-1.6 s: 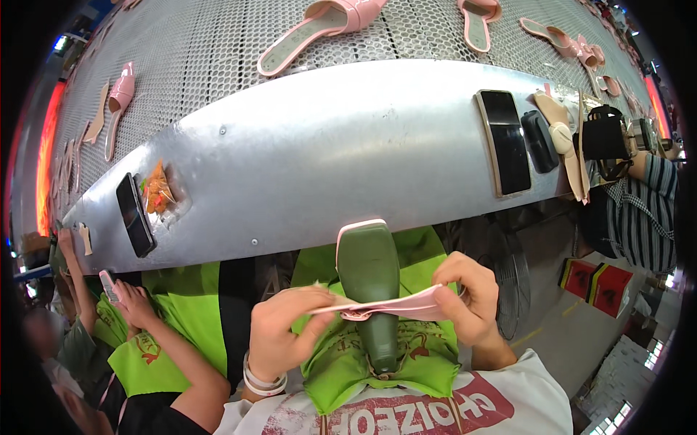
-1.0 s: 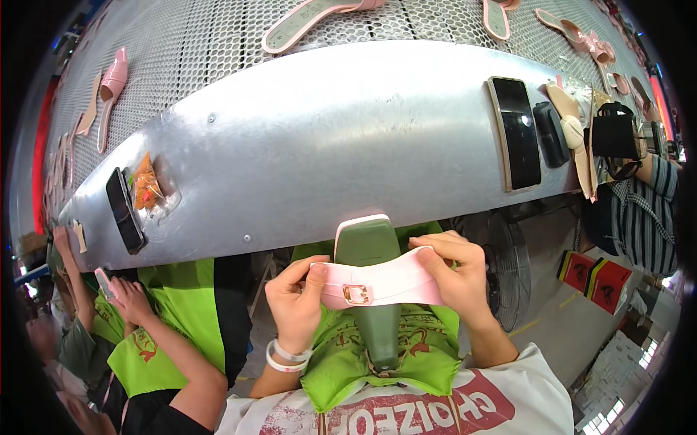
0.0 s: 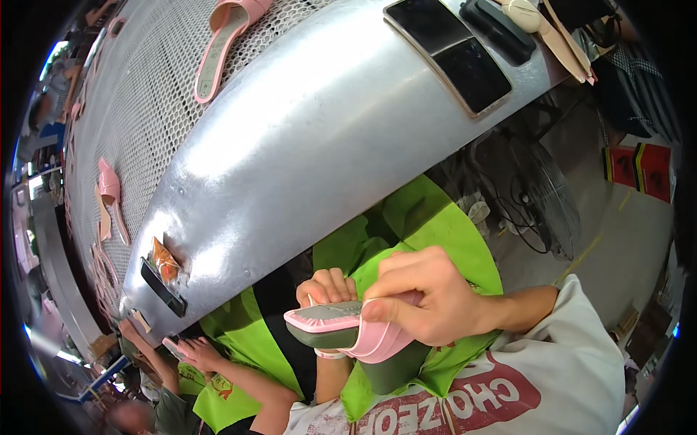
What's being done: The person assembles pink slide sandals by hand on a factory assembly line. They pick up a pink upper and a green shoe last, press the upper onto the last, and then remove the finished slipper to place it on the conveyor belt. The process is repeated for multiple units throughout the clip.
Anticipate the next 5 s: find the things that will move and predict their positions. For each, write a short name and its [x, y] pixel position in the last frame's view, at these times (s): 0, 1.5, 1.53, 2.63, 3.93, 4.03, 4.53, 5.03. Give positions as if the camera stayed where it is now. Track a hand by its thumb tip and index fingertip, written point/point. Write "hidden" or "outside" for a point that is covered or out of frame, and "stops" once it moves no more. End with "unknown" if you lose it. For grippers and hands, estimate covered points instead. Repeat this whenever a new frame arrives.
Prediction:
green shoe last: [370, 350] [395, 342] [397, 344] [417, 329] [377, 335] [375, 337] [357, 350] [376, 311]
pink buckled sandal upper: [377, 337] [399, 313] [399, 314] [417, 295] [369, 302] [362, 306] [353, 349] [386, 306]
pink-edged grey insole: [348, 314] [386, 290] [388, 291] [402, 281] [340, 297] [337, 301] [346, 337] [382, 299]
left hand: [304, 297]/[326, 301] [390, 297]/[384, 294] [391, 292]/[389, 290] [403, 317]/[406, 319] [380, 349]/[385, 279] [373, 351]/[379, 283] [355, 364]/[367, 303] [319, 326]/[358, 267]
right hand: [365, 315]/[370, 306] [403, 287]/[424, 254] [404, 290]/[424, 256] [455, 277]/[420, 258] [408, 271]/[394, 255] [409, 289]/[403, 285] [382, 342]/[383, 308] [411, 329]/[402, 285]

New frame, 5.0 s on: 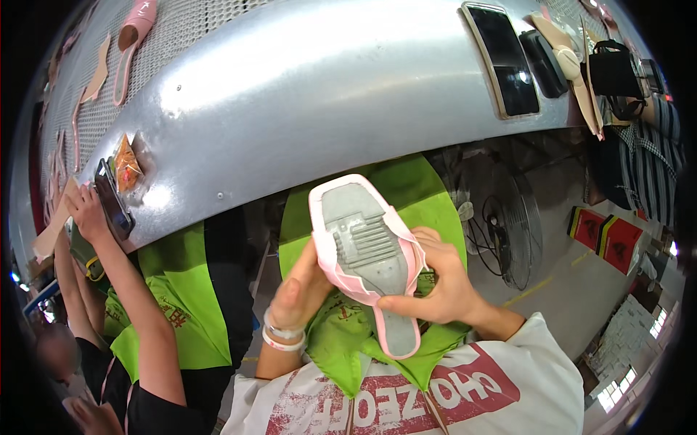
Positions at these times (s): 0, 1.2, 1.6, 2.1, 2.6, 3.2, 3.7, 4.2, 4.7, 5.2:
green shoe last: [359, 272] [385, 267] [385, 268] [386, 265] [387, 264] [389, 264] [392, 264] [396, 260] [396, 260] [386, 233]
pink buckled sandal upper: [365, 272] [373, 272] [374, 266] [376, 259] [378, 258] [379, 258] [381, 257] [382, 254] [383, 257] [401, 213]
pink-edged grey insole: [370, 259] [373, 267] [375, 266] [378, 263] [379, 263] [380, 261] [382, 260] [383, 257] [384, 260] [421, 205]
left hand: [289, 276]/[340, 224] [333, 259]/[355, 221] [344, 266]/[347, 221] [356, 277]/[352, 221] [371, 288]/[350, 220] [380, 294]/[345, 217] [386, 299]/[346, 217] [392, 301]/[347, 216] [394, 308]/[351, 215] [420, 271]/[389, 213]
right hand: [385, 303]/[385, 253] [401, 275]/[381, 223] [397, 283]/[384, 219] [402, 290]/[396, 216] [405, 296]/[399, 216] [404, 299]/[398, 211] [405, 302]/[401, 211] [381, 294]/[391, 210] [405, 285]/[402, 210] [420, 271]/[428, 161]

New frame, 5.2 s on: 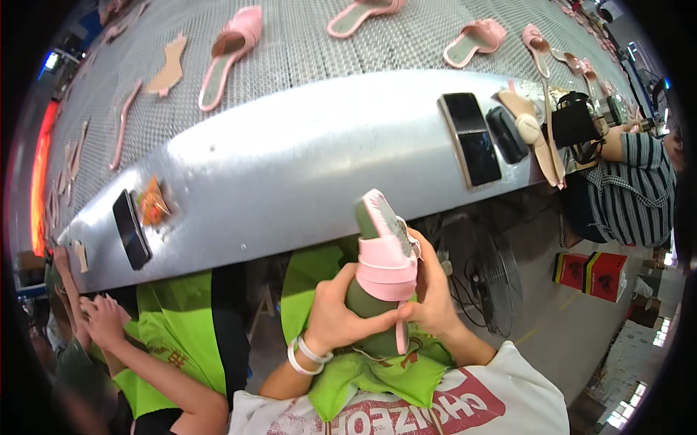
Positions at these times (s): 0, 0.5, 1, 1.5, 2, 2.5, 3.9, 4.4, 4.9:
green shoe last: [375, 288] [359, 298] [305, 167] [275, 177] stops
pink buckled sandal upper: [387, 268] outside [462, 9] stops
pink-edged grey insole: [401, 261] [448, 54] [428, 6] stops
left hand: [402, 312]/[378, 269] [369, 353]/[336, 319] [285, 227]/[269, 188] [325, 281]/[345, 248] [320, 299]/[342, 277] [304, 301]/[330, 306] [283, 342]/[295, 363] [286, 353]/[277, 364] [285, 370]/[278, 388]
right hand: [400, 306]/[407, 229] [552, 16]/outside [406, 200]/[418, 189] [357, 252]/[337, 215] [362, 261]/[333, 247] [350, 322]/[313, 300] [290, 392]/[283, 378] [277, 393]/[270, 379] [263, 406]/[256, 383]

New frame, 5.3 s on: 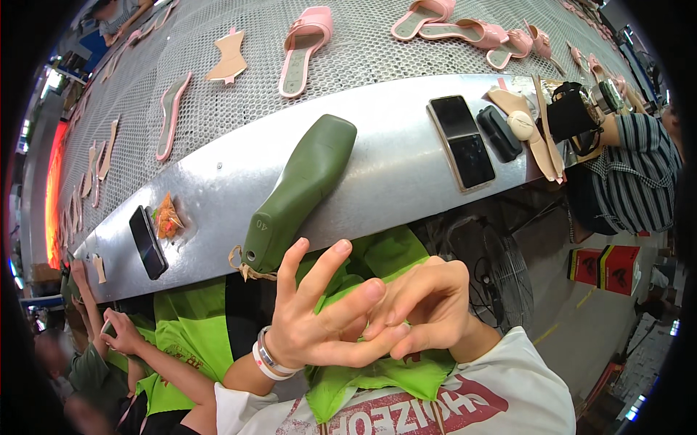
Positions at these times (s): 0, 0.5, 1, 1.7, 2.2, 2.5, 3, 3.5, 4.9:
pink-edged grey insole: [172, 114] [172, 114] [172, 114] [172, 114] [172, 114] [172, 114] [172, 114] [172, 114] [163, 103]
left hand: [370, 305]/[402, 326] [331, 301]/[394, 340] [351, 313]/[366, 304] [329, 321]/[323, 316] [262, 305]/[264, 310] [277, 317]/[282, 320] [268, 308]/[274, 310] [267, 302]/[272, 301] [168, 136]/[152, 116]
right hand: [391, 353]/[388, 320] [382, 370]/[373, 340] [341, 352]/[332, 312] [323, 319]/[324, 300] [447, 259]/[442, 269] [433, 303]/[425, 308] [429, 286]/[420, 291] [426, 258]/[416, 260] [228, 98]/[244, 72]

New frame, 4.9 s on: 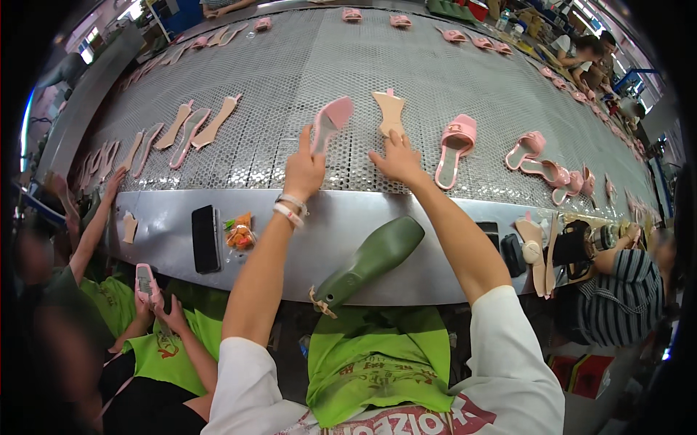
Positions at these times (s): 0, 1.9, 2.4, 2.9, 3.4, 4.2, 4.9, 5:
green shoe last: [370, 261] [370, 261] [370, 261] [370, 261] [407, 303] [367, 352] [362, 357] [362, 357]
pink buckled sandal upper: [391, 115] [379, 354] [356, 376] [341, 295] [387, 359] [321, 324] [353, 345] [374, 356]
pink-edged grey insole: [327, 128] [368, 274] [374, 275] [432, 297] [397, 278] [366, 306] stops
left hand: [319, 160]/[306, 130] [351, 367]/[354, 352] [353, 391]/[362, 374] [321, 295]/[315, 276] [369, 371]/[357, 353] [349, 340]/[339, 334] [335, 346]/[331, 334] [353, 363]/[342, 345]
right hand: [372, 155]/[387, 139] outside/[406, 404] [496, 393]/[454, 337] [412, 313]/[414, 286] [404, 311]/[389, 295] [381, 347]/[345, 352] [423, 328]/[402, 327] [420, 322]/[386, 332]

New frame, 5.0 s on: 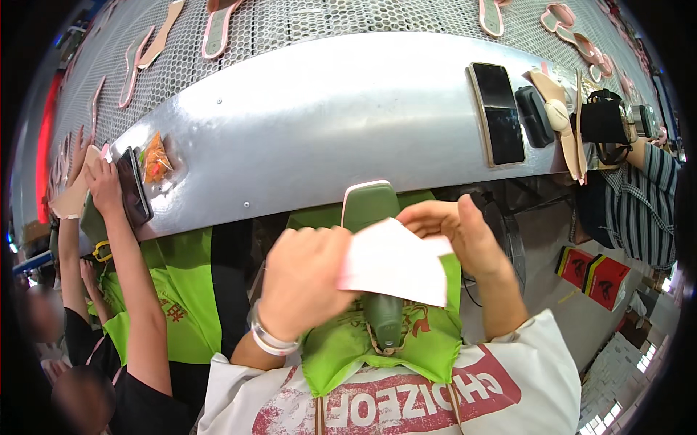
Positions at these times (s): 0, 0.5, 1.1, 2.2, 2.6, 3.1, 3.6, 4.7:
green shoe last: [377, 261] [377, 261] [377, 261] [370, 296] [355, 333] [349, 337] [392, 311] [385, 321]
pink buckled sandal upper: [392, 262] [380, 267] [378, 256] [375, 276] [365, 322] [375, 327] [386, 289] [373, 298]
pink-edged grey insole: [365, 185] [365, 185] [365, 185] [371, 218] [372, 280] [363, 284] [388, 250] [378, 265]
left hand: [365, 273]/[344, 250] [326, 266]/[315, 258] [324, 235]/[326, 232] [322, 235]/[330, 243] [296, 263]/[313, 275] [316, 260]/[331, 272] [368, 267]/[357, 270] [374, 307]/[379, 279]
right hand: [451, 200]/[403, 220] [426, 247]/[425, 247] [413, 227]/[409, 220] [404, 237]/[397, 237] [383, 290]/[383, 286] [373, 316]/[378, 294] [430, 263]/[411, 235] [413, 273]/[385, 230]

